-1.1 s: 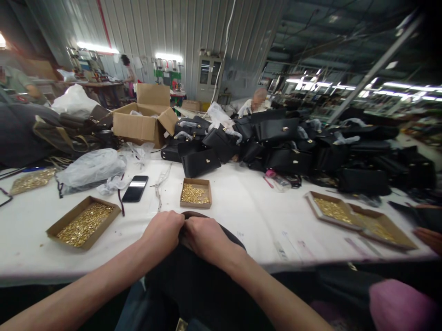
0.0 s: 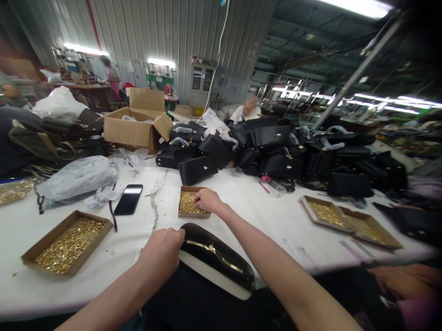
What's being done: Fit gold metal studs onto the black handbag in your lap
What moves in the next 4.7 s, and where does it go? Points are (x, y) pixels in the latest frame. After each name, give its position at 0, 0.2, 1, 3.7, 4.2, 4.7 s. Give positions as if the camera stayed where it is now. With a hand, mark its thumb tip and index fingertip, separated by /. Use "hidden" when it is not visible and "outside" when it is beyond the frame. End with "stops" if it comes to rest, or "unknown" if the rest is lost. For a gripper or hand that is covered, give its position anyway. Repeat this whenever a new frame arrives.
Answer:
black handbag with gold zipper and clasp: (204, 290) (204, 289) (202, 300) (206, 309) stops
left hand: (175, 242)/(177, 247) (176, 241)/(178, 246) (172, 241)/(176, 246) (175, 252)/(179, 251) (176, 250)/(179, 249) (174, 248)/(175, 245)
right hand: (198, 204)/(195, 204) (196, 202)/(195, 203) (196, 232)/(191, 235) (180, 239)/(181, 238) unknown

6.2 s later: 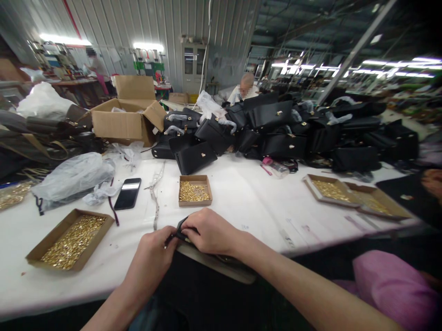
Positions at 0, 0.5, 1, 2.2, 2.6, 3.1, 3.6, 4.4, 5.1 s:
left hand: (176, 237)/(179, 240) (177, 239)/(182, 240) (179, 239)/(188, 235) (182, 236)/(189, 239) (183, 237)/(184, 244) (182, 237)/(179, 245) (182, 236)/(186, 238) (185, 235)/(189, 237) (186, 233)/(190, 238)
right hand: (185, 233)/(184, 239) (187, 234)/(188, 239) (189, 235)/(191, 241) (193, 236)/(187, 236) (194, 234)/(187, 236) (193, 233)/(188, 237) (193, 233)/(190, 237) stops

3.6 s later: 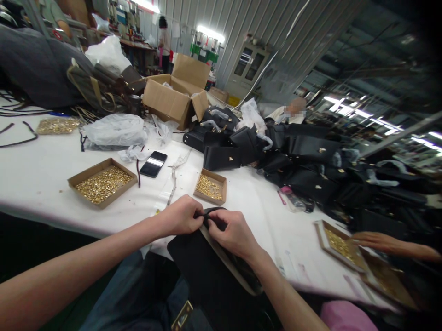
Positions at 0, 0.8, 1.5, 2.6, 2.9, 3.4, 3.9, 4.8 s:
black handbag with gold zipper and clasp: (215, 273) (213, 273) (215, 272) (217, 268) (218, 263) (217, 261) (217, 262) (222, 262)
left hand: (199, 219)/(201, 223) (202, 220)/(205, 223) (203, 219)/(205, 224) (203, 215)/(205, 222) (203, 216)/(205, 223) (206, 217)/(210, 224) (208, 217)/(206, 226) (212, 219)/(211, 229)
right hand: (211, 222)/(207, 224) (211, 222)/(208, 221) (212, 221)/(207, 221) (215, 215)/(210, 218) (211, 218)/(210, 224) (211, 227)/(217, 224) (214, 230)/(214, 228) (218, 224)/(217, 224)

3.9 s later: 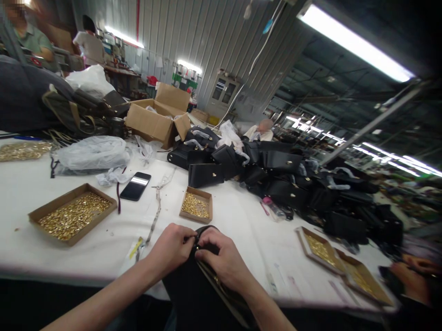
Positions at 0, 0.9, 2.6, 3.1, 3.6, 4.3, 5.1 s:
black handbag with gold zipper and clasp: (206, 292) (210, 292) (213, 281) (220, 262) (225, 248) (216, 282) (205, 269)
left hand: (194, 240)/(192, 251) (198, 242)/(198, 254) (199, 247)/(208, 243) unknown
right hand: (200, 255)/(200, 252) (204, 247)/(204, 247) (211, 245)/(206, 240) unknown

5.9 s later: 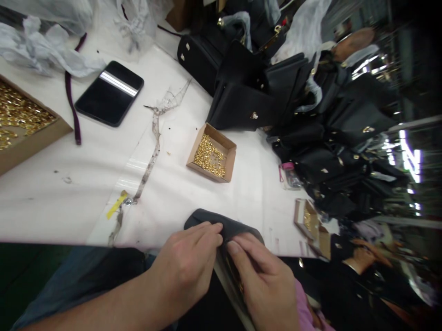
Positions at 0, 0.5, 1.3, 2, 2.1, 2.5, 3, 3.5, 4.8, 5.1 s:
black handbag with gold zipper and clasp: (222, 280) (219, 306) (214, 316) (226, 321) (226, 319) (232, 321) (229, 318) (230, 320) (225, 313) (227, 315)
left hand: (211, 243)/(227, 242) (216, 245)/(229, 241) (215, 245)/(226, 244) (230, 235)/(230, 236) (231, 235)/(230, 231) (241, 244)/(228, 231) (238, 240)/(231, 233) (233, 239)/(238, 237) (233, 232)/(233, 228) (233, 232)/(236, 231)
right hand: (227, 247)/(225, 242) (235, 257)/(233, 241) (232, 252)/(227, 243) (239, 245)/(232, 241) (239, 245)/(232, 241) (240, 246)/(235, 244) (240, 249)/(235, 243) (237, 251)/(235, 241) (235, 242)/(233, 235) (237, 243)/(234, 236)

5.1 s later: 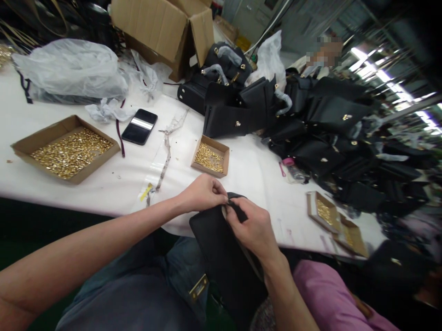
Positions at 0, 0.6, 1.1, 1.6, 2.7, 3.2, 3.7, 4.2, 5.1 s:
black handbag with gold zipper and clasp: (227, 256) (231, 257) (230, 257) (229, 253) (235, 253) (243, 247) (245, 243) (246, 246) (250, 249)
left hand: (226, 200)/(229, 200) (224, 204)/(228, 208) (226, 200)/(231, 203) (227, 200)/(229, 203) (230, 198)/(232, 200) (233, 200)/(241, 198) (230, 201)/(233, 190) (231, 204)/(229, 200) (230, 206)/(227, 201)
right hand: (230, 208)/(227, 204) (232, 207)/(229, 204) (235, 205)/(230, 201) (234, 205)/(235, 194) (236, 204)/(238, 193) (249, 206)/(252, 197) (241, 210)/(245, 199) (240, 212)/(240, 202) (239, 210)/(232, 204)

